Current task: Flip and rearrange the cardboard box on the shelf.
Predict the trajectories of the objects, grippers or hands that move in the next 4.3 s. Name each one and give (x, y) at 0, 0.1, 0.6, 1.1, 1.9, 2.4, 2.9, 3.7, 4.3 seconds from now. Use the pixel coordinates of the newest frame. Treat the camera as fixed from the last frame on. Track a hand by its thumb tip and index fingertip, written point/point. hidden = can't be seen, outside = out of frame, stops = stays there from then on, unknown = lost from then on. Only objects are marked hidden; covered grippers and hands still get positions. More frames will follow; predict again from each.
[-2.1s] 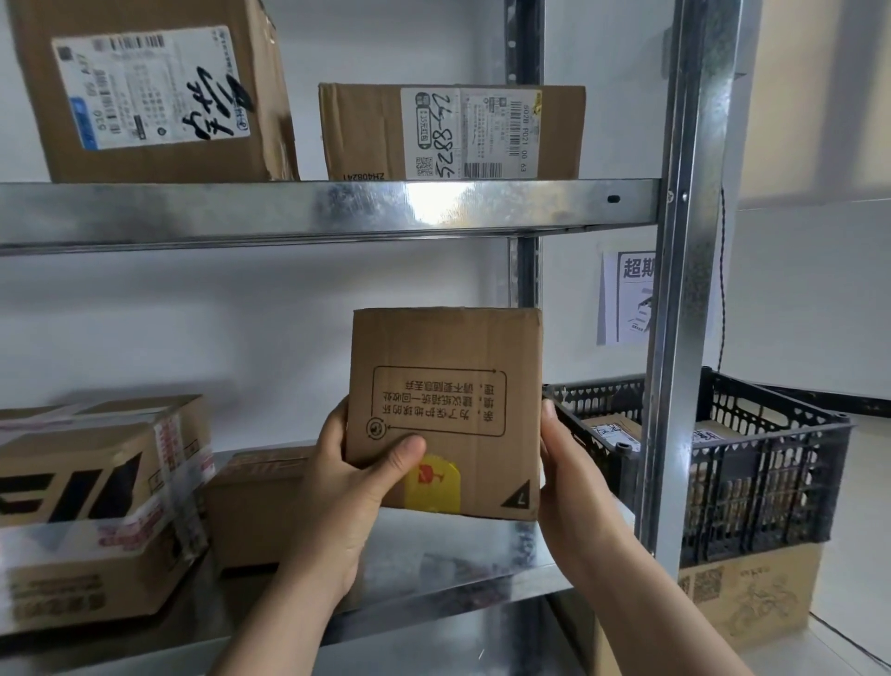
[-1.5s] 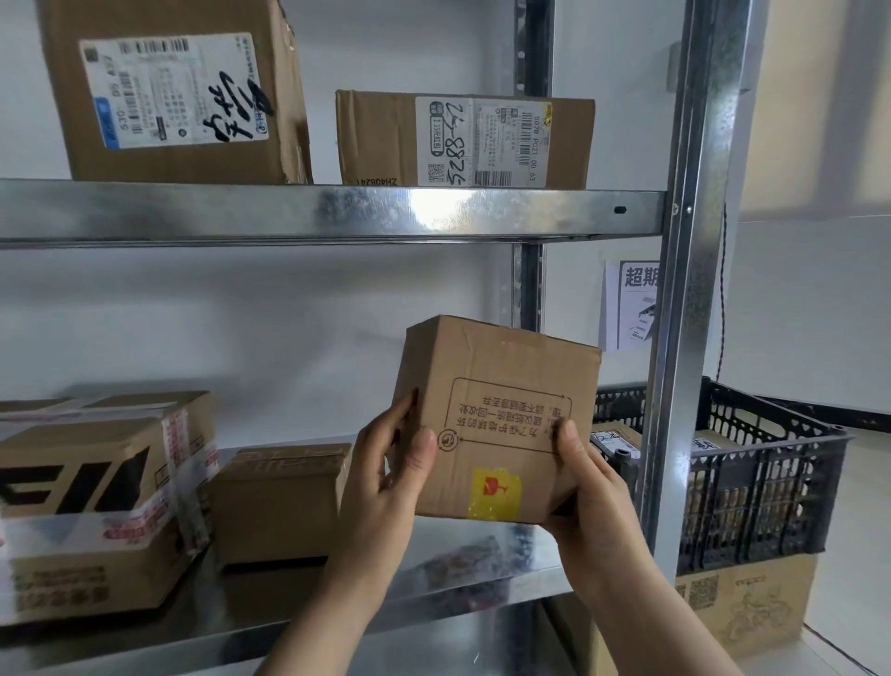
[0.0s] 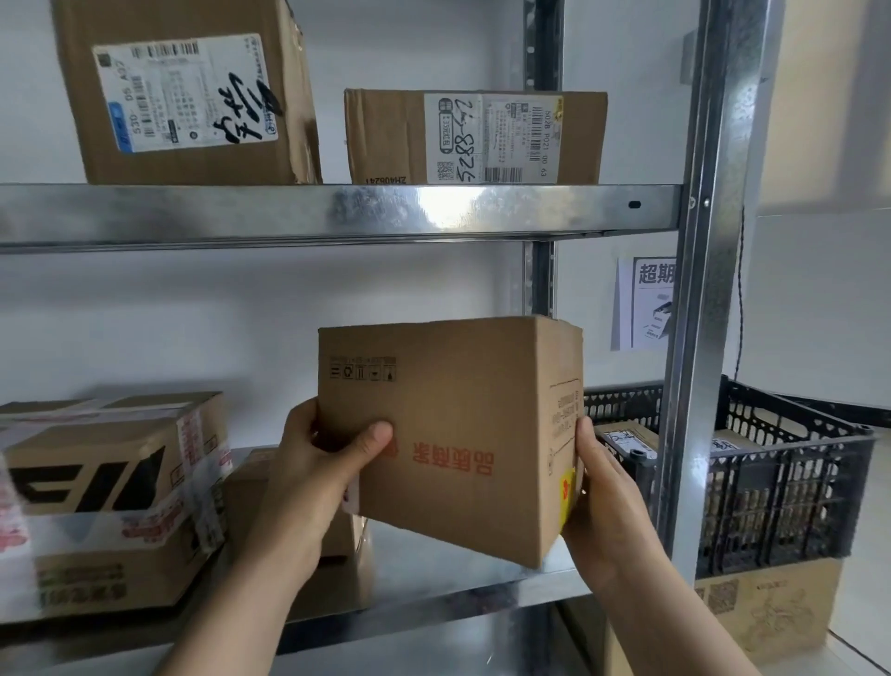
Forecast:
cardboard box with yellow and red tape: (452, 432) (444, 440) (451, 432) (462, 411) (461, 437) (446, 456) (435, 457) (427, 449) (466, 476)
left hand: (387, 428)/(355, 389) (389, 438)/(349, 398) (404, 466)/(346, 387) (289, 414)/(366, 418) (328, 445)/(362, 450) (326, 456)/(340, 423) (298, 455)/(320, 423) (349, 414)/(338, 378) (416, 417)/(371, 372)
right hand: (577, 422)/(545, 420) (568, 423)/(554, 417) (588, 385)/(520, 408) (580, 416)/(535, 407) (572, 461)/(535, 415) (564, 490)/(538, 428) (551, 463)/(531, 418) (537, 461)/(505, 453) (548, 453)/(528, 466)

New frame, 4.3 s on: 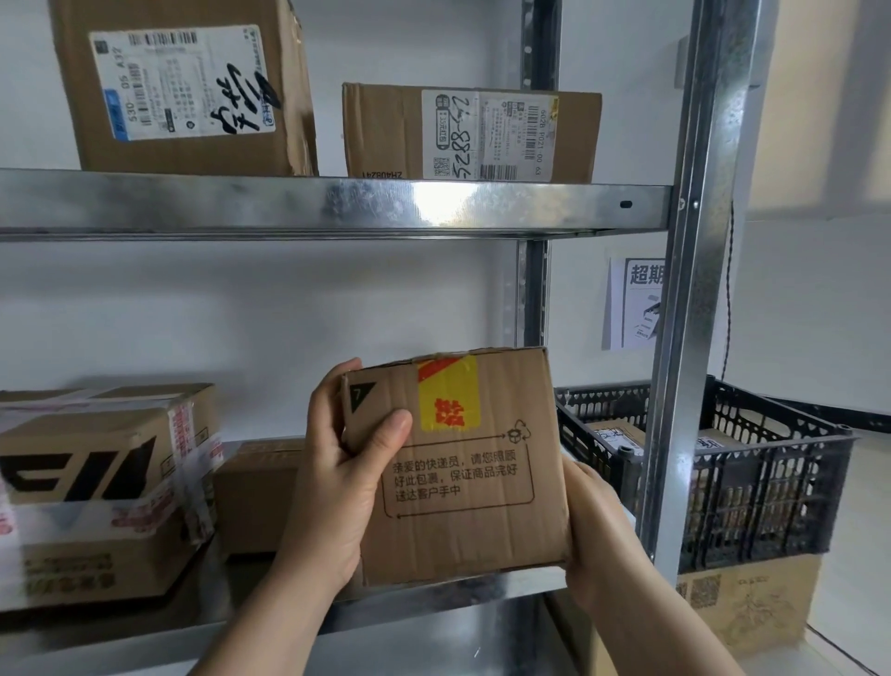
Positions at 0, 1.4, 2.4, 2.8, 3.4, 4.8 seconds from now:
cardboard box with yellow and red tape: (457, 467) (469, 431) (491, 444) (501, 459) stops
small cardboard box with brown tape: (262, 495) (262, 495) (262, 495) (262, 495) (262, 495) (212, 498)
left hand: (409, 408)/(364, 364) (387, 425)/(310, 320) (425, 488)/(394, 446) (445, 499)/(417, 463) (312, 480)/(303, 449) (226, 494)/(212, 483)
right hand: (538, 447)/(518, 460) (603, 426)/(541, 431) (555, 436)/(548, 425) (557, 458)/(557, 428) (467, 470)/(489, 395) (329, 513)/(342, 454)

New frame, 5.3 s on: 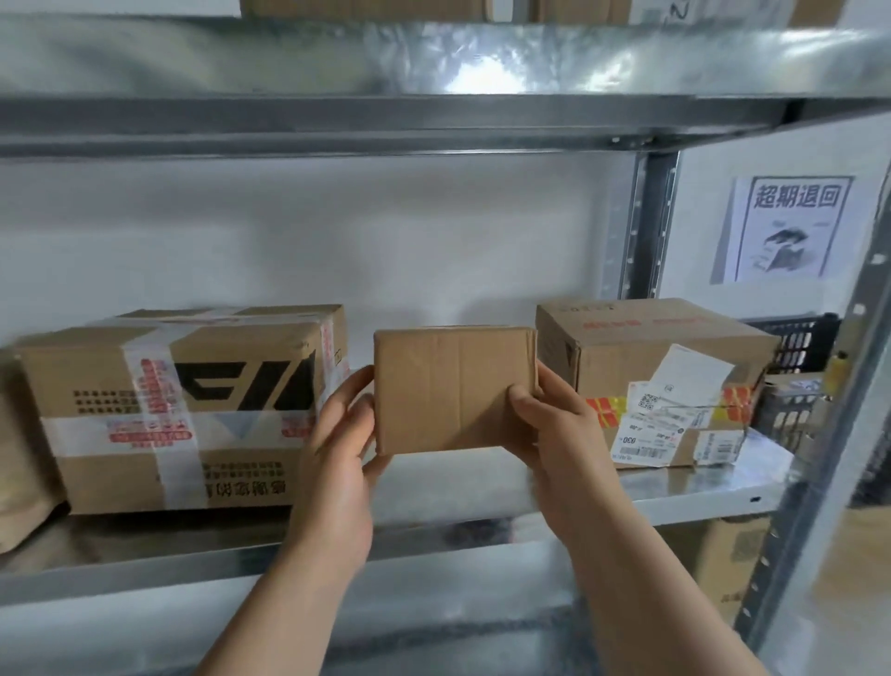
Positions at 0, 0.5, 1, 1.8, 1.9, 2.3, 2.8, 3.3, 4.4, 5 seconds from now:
small cardboard box with brown tape: (455, 389) (433, 398) (415, 391) (434, 414) (432, 412) (448, 422) (454, 428) (467, 417) (362, 430) (362, 430)
cardboard box with black logo and white tape: (188, 410) (188, 410) (188, 410) (188, 410) (188, 410) (188, 410) (188, 410) (188, 410) (188, 410) (240, 410)
left hand: (371, 395)/(378, 363) (391, 434)/(395, 383) (447, 412)/(383, 360) (388, 415)/(345, 368) (383, 415)/(329, 350) (419, 453)/(384, 362) (420, 417)/(394, 383) (396, 389)/(394, 376) outside/(46, 382) (38, 440)/(62, 434)
right hand: (508, 400)/(504, 359) (495, 381)/(507, 362) (463, 361)/(432, 358) (497, 381)/(488, 388) (504, 394)/(488, 387) (524, 390)/(497, 384) (532, 379)/(505, 393) (544, 369)/(513, 400) (331, 384)/(330, 361) (287, 394)/(310, 378)

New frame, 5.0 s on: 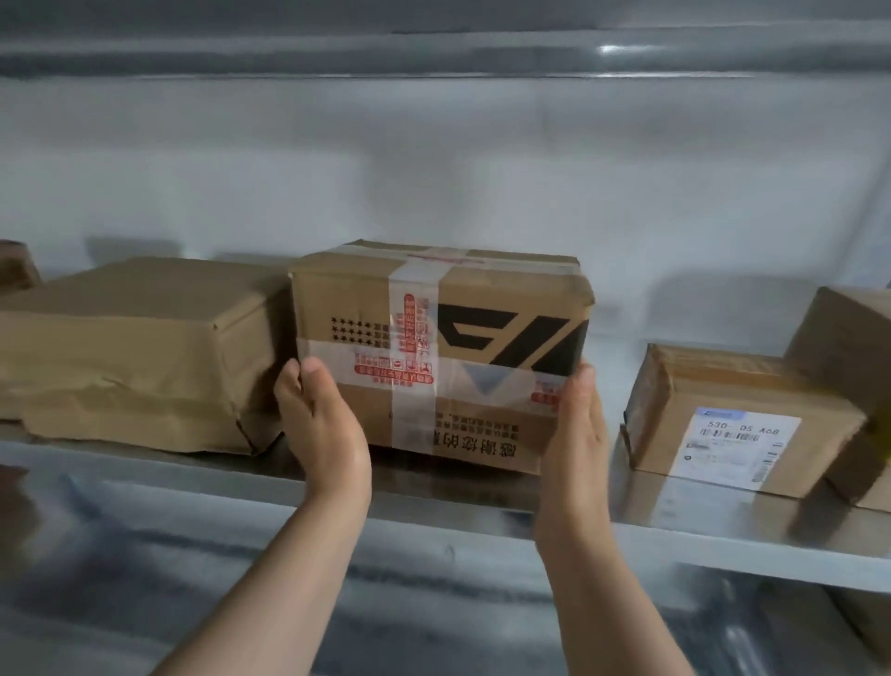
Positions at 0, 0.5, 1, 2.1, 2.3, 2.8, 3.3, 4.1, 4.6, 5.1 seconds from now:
cardboard box with black logo and white tape: (440, 357) (444, 352) (426, 329) (433, 316) (446, 291) (458, 282) (432, 281) (355, 319) (376, 348) (413, 361)
left hand: (301, 360)/(313, 357) (274, 345)/(302, 349) (222, 327)/(272, 331) (210, 309)/(279, 306) (220, 320)/(266, 287) (251, 313)/(268, 314) (226, 310)/(291, 307) (235, 330)/(257, 292) (279, 389)/(262, 311) (194, 469)/(270, 351)
right hand: (586, 361)/(556, 340) (600, 354)/(546, 353) (624, 324)/(564, 326) (754, 312)/(597, 302) (719, 334)/(641, 311) (719, 375)/(668, 333) (665, 360)/(689, 345) (515, 360)/(490, 317) (602, 341)/(509, 335) (684, 342)/(552, 352)

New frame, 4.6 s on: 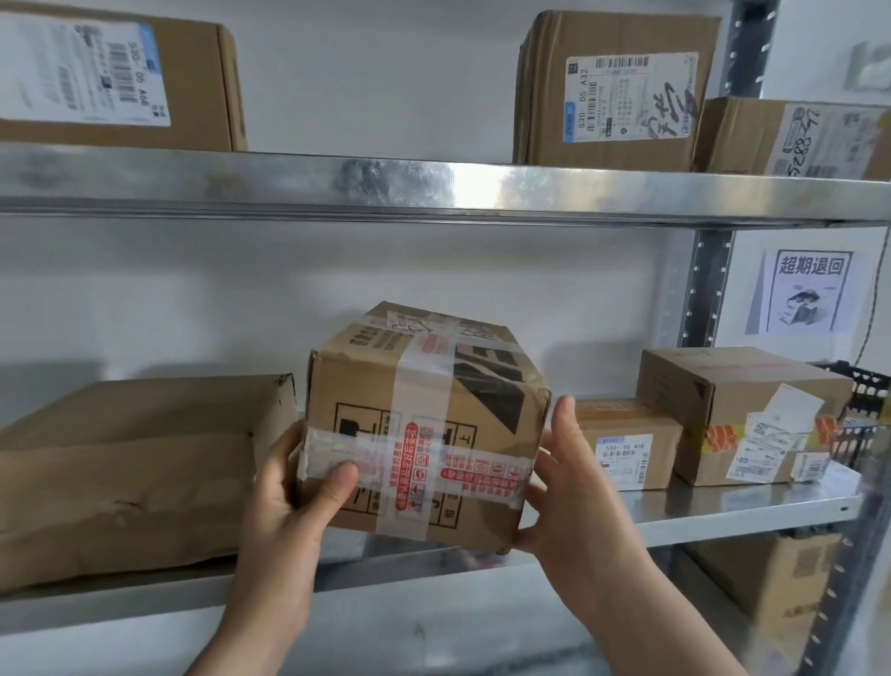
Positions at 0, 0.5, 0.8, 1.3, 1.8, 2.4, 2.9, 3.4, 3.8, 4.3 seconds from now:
cardboard box with black logo and white tape: (422, 426) (457, 430) (457, 425) (449, 421) (435, 446) (443, 448) (470, 446) (480, 417) (526, 375) (504, 360)
left hand: (358, 467)/(331, 414) (391, 501)/(376, 437) (399, 482)/(367, 411) (456, 549)/(357, 386) (288, 321)/(309, 342) (239, 351)/(304, 381) (312, 357)/(375, 407) (356, 395)/(404, 405) (449, 392)/(435, 385) (405, 340)/(369, 363)
right hand: (561, 402)/(501, 406) (594, 397)/(520, 413) (624, 396)/(543, 406) (615, 397)/(533, 406) (586, 400)/(541, 400) (635, 411)/(582, 402) (635, 349)/(588, 368) (718, 410)/(652, 438) (601, 382)/(603, 369) (579, 319)/(573, 373)

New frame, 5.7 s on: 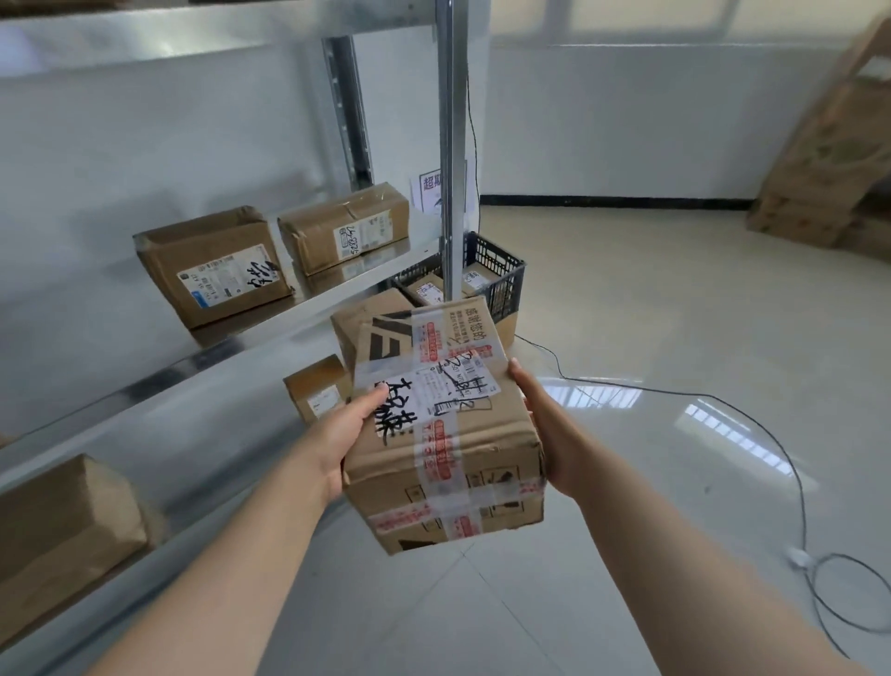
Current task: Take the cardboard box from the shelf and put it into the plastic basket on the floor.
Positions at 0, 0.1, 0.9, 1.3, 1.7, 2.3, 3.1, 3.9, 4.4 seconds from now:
cardboard box with black logo and white tape: (440, 425) (478, 409) (585, 304) (575, 259) (545, 236) (504, 211) (482, 236) (487, 234) (511, 218)
left hand: (391, 392)/(397, 401) (427, 377)/(426, 388) (550, 287)/(534, 302) (541, 252)/(531, 265) (514, 240)/(510, 253) (477, 221)/(481, 228) (464, 252)/(461, 259) (471, 253)/(453, 266) (502, 239)/(477, 250)
right hand: (499, 360)/(481, 394) (538, 346)/(511, 381) (627, 268)/(601, 299) (604, 236)/(587, 255) (557, 219)/(552, 238) (509, 202)/(509, 210) (500, 238)/(494, 234) (505, 232)/(497, 227) (506, 230)/(500, 235)

